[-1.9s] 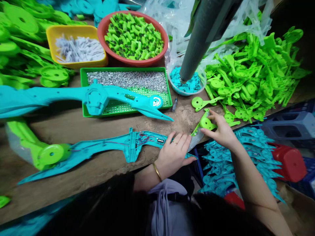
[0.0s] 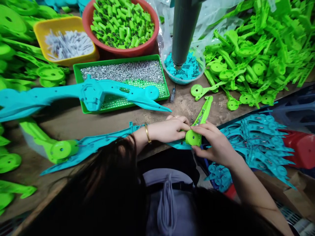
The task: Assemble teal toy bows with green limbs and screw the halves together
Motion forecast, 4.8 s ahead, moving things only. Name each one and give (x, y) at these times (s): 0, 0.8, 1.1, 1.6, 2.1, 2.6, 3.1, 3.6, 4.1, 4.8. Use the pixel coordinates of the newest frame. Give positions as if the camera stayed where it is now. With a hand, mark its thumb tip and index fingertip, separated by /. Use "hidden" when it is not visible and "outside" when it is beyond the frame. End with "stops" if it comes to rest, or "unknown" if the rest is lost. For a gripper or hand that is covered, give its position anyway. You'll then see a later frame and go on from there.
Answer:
green limb with clear blade: (201, 118) (201, 118) (202, 117) (203, 118) (202, 122) (201, 123) (201, 122) (201, 122) (208, 118) (206, 117)
left hand: (187, 133)/(190, 137) (176, 126)/(181, 125) (173, 131)/(179, 127) (185, 136)/(185, 128) (187, 135)/(188, 129) (190, 148)/(193, 129) (191, 145)/(192, 131) (191, 145)/(190, 130) (203, 129)/(198, 121) (206, 123)/(198, 128)
right hand: (194, 146)/(191, 131) (187, 142)/(185, 129) (186, 141)/(184, 129) (186, 138)/(183, 128) (203, 129)/(205, 117) (200, 131)/(202, 118) (199, 131)/(201, 118) (208, 99)/(206, 97) (216, 98)/(221, 95) (208, 107)/(207, 110)

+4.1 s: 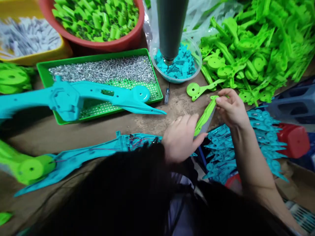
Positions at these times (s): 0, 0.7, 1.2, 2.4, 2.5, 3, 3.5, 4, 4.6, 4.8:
green limb cover half: (204, 118) (203, 119) (203, 114) (201, 115) (202, 115) (206, 113) (207, 112) (201, 111) (206, 117) (203, 118)
green limb with clear blade: (206, 121) (205, 120) (205, 115) (203, 118) (204, 118) (208, 116) (209, 115) (204, 114) (209, 120) (205, 121)
left hand: (202, 133)/(195, 124) (205, 128)/(196, 132) (204, 121)/(195, 129) (196, 130)/(189, 135) (197, 129)/(190, 134) (186, 136)/(181, 132) (189, 137)/(182, 132) (187, 139)/(177, 135) (187, 143)/(178, 138) (187, 142)/(179, 138)
right hand: (216, 99)/(220, 95) (206, 110)/(205, 112) (212, 99)/(206, 103) (203, 113)/(200, 104) (194, 124)/(195, 116) (189, 135)/(191, 121) (185, 150)/(190, 131) (186, 147)/(189, 131) (226, 75)/(216, 86) (216, 79)/(212, 90)

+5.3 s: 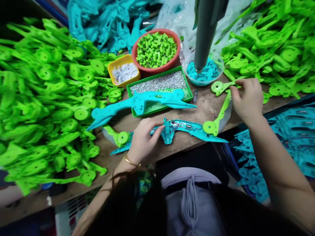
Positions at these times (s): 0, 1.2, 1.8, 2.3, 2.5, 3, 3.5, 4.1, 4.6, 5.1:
teal bow half with wiring: (168, 130) (169, 142) (169, 142) (169, 142) (169, 142) (167, 132) (166, 131) (164, 130) (165, 128) (172, 129)
teal bow cover half: (138, 103) (169, 117) (170, 129) (172, 131) (170, 131) (167, 130) (171, 127) (168, 127) (170, 125) (177, 126)
green limb cover half: (222, 111) (220, 110) (220, 110) (220, 110) (220, 110) (222, 114) (227, 105) (221, 109) (226, 99) (235, 94)
green limb with clear blade: (225, 114) (222, 112) (222, 112) (222, 112) (222, 112) (225, 115) (230, 107) (225, 111) (230, 101) (238, 96)
green limb with clear blade: (113, 134) (113, 134) (113, 134) (113, 134) (113, 134) (109, 137) (118, 132) (114, 134) (119, 133) (126, 129)
green limb half with round hub: (227, 85) (227, 85) (227, 85) (227, 85) (227, 85) (227, 85) (227, 85) (229, 84) (229, 73) (229, 73)
left hand: (163, 126)/(164, 127) (124, 154)/(103, 152) (126, 167)/(97, 165) (106, 168)/(92, 163) (111, 155)/(100, 147) (211, 123)/(204, 121) (218, 120)/(203, 122) (214, 120)/(201, 124) (217, 115)/(204, 119) (218, 112)/(200, 121)
right hand: (230, 89)/(231, 86) (201, 129)/(193, 107) (200, 135)/(193, 118) (197, 141)/(193, 122) (198, 140)/(192, 124) (227, 130)/(232, 129) (228, 132)/(224, 134) (236, 87)/(235, 82) (233, 120)/(220, 127) (243, 122)/(231, 121)

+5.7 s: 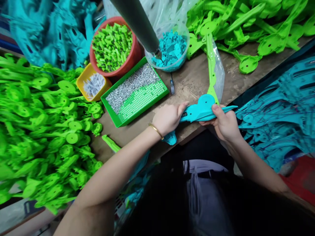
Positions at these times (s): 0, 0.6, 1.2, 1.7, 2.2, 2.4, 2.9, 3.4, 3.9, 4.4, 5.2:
teal bow half with wiring: (166, 132) (168, 128) (174, 118) (184, 111) (187, 113) (181, 119) (172, 126) (174, 125) (169, 127) (168, 126) (166, 127)
teal bow cover half: (166, 130) (165, 128) (169, 121) (180, 117) (184, 120) (176, 125) (166, 127) (168, 124) (164, 126) (165, 125) (163, 127)
green limb cover half: (212, 69) (213, 59) (216, 54) (220, 63) (217, 71) (208, 74) (203, 63) (204, 76) (198, 86) (195, 66) (195, 68)
green limb with clear blade: (216, 70) (217, 61) (222, 55) (227, 65) (224, 72) (215, 76) (207, 65) (207, 77) (201, 86) (197, 66) (199, 68)
green limb with clear blade: (112, 144) (109, 150) (109, 154) (118, 149) (120, 148) (113, 151) (98, 153) (113, 146) (109, 147) (110, 147) (107, 148)
small teal battery cover: hidden hidden hidden hidden hidden hidden hidden (174, 47) (179, 70) (179, 109) (183, 110)
left hand: (186, 104)/(177, 118) (161, 117)/(155, 131) (155, 129)/(150, 143) (163, 124)/(164, 134) (167, 123)/(165, 137) (158, 127)/(155, 144) (151, 134)/(146, 142) (152, 130)/(151, 139) (148, 131)/(148, 139) stops
right hand: (213, 105)/(209, 111) (220, 97)/(210, 106) (176, 124)/(182, 126) (150, 163)/(163, 161) (131, 184)/(142, 181) (136, 193)/(148, 189) (171, 104)/(186, 104) (171, 53)/(167, 50) (178, 71)/(177, 66) (177, 113)/(179, 112) (181, 117)/(180, 112)

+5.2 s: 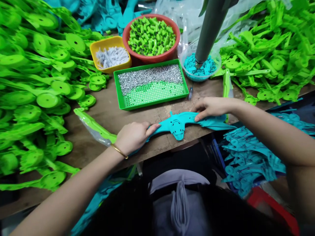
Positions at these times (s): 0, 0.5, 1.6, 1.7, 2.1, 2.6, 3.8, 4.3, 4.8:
teal bow half with wiring: (177, 127) (175, 127) (166, 130) stops
teal bow cover half: (177, 125) (175, 125) (164, 128) stops
green limb cover half: (226, 88) (223, 87) (200, 96) stops
green limb with clear blade: (229, 90) (226, 89) (204, 96) stops
green limb with clear blade: (95, 128) (91, 131) (115, 134) (115, 135) (116, 134) (118, 136) (105, 123) (104, 121) (105, 120)
grey hanging electric screwdriver: (212, 28) (212, 28) (117, 46) (110, 48) (14, 46) outside (84, 43) outside (4, 83)
left hand: (158, 126)/(147, 134) (157, 125)/(148, 134) (100, 115)/(100, 113) (100, 114)/(99, 113) (102, 113)/(102, 114) (102, 113)/(103, 114) (107, 124)/(106, 118) (109, 125)/(106, 118) (111, 126)/(106, 118)
right hand: (195, 122)/(192, 117) (194, 113)/(193, 108) (89, 73)/(97, 65) (88, 67)/(98, 63) (5, 48)/(22, 37) outside/(10, 82) (69, 52)/(88, 49) (5, 114)/(30, 97) (12, 108)/(27, 95)

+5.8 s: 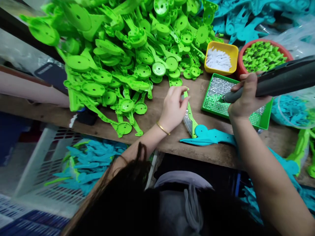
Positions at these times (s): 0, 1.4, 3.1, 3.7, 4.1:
green limb with clear blade: (189, 117) (189, 109) (190, 107) stops
grey hanging electric screwdriver: (276, 81) (272, 123) hidden (273, 79) (279, 98)
left hand: (189, 98)/(190, 91) (197, 128)/(189, 118) (195, 125)/(191, 121) (192, 136)/(187, 124) (190, 134)/(187, 124)
right hand: (254, 74)/(256, 75) (239, 117)/(245, 100) unknown

